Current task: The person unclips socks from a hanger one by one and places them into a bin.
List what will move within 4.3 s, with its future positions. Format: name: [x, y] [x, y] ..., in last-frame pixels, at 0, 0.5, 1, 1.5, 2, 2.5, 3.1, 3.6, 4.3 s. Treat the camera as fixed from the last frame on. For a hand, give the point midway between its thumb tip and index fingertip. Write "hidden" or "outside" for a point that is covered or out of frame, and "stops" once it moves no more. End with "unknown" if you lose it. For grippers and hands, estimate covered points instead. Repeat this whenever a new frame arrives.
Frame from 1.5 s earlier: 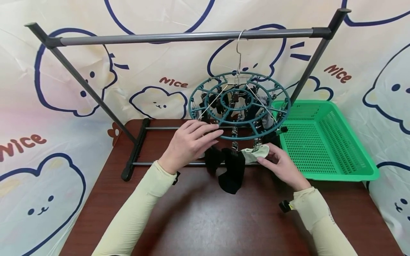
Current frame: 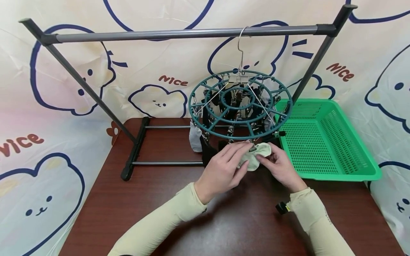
pale green sock: [255, 156] [257, 156] [256, 157] [256, 157] [256, 158] [254, 160] [250, 164] [250, 166] [263, 173]
left hand: [247, 154] [249, 147] [248, 145] [249, 146] [249, 146] [249, 147] [248, 146] stops
right hand: [252, 152] [251, 153] [250, 154] [250, 154] [250, 155] [249, 156] [246, 159] [246, 161] [263, 169]

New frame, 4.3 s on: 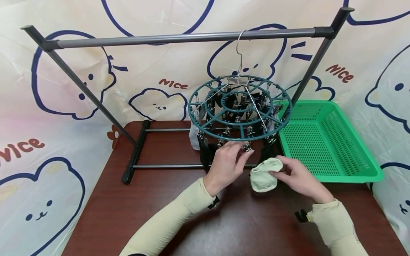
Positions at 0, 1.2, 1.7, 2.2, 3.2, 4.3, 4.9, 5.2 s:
pale green sock: [265, 175] [313, 117] [320, 109] [320, 116] [304, 120] [296, 130] stops
right hand: [265, 171] [314, 112] [320, 105] [321, 111] [304, 118] [293, 131] stops

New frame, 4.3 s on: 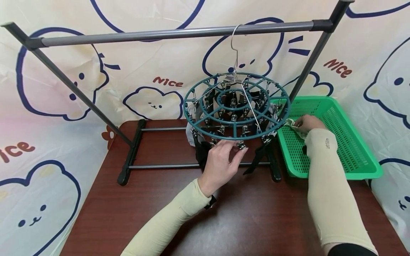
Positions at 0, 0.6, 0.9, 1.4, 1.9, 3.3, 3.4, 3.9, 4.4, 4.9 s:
black sock: [258, 156] [258, 156] [258, 156] [258, 156] [258, 156] [250, 159] [249, 160] [241, 163] [235, 165] [233, 165]
left hand: [240, 147] [240, 147] [239, 147] [238, 148] [235, 148] [224, 145] [224, 144] [218, 141] [215, 140] [214, 145]
right hand: [291, 128] [289, 130] [288, 130] [288, 130] [297, 113] [253, 150] [249, 150] [235, 154] [234, 158] [231, 158]

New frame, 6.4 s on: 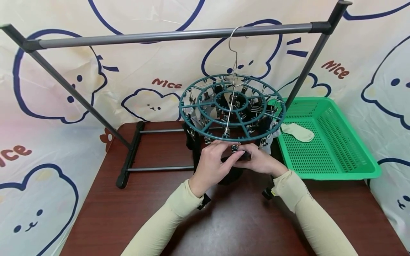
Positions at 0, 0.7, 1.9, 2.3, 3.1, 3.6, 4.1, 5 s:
black sock: [233, 171] [233, 171] [237, 168] [238, 170] [252, 174] [276, 162] [296, 147] [319, 120]
right hand: [227, 162] [228, 162] [230, 162] [231, 163] [245, 170] [271, 157] [296, 140] [324, 110]

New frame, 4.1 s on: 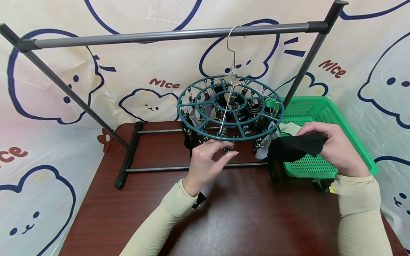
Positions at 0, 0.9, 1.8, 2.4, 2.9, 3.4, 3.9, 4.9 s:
black sock: [295, 146] [317, 119] [316, 107] [320, 112] [322, 115] [321, 115] [305, 117] [295, 128]
right hand: [294, 140] [321, 109] [316, 97] unknown

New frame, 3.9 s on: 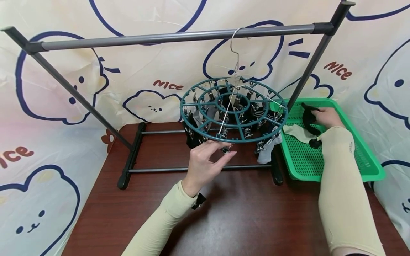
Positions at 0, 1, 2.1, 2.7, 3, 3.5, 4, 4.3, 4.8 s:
black sock: [309, 119] [300, 130] [296, 131] [293, 131] [293, 131] [294, 132] [300, 130] stops
left hand: [229, 149] [227, 149] [226, 148] [225, 148] [224, 147] [214, 145] [201, 140] [195, 137] [187, 133]
right hand: [308, 112] [291, 121] [284, 128] [284, 129] [284, 130] [284, 129] [287, 119] [290, 118] [278, 145]

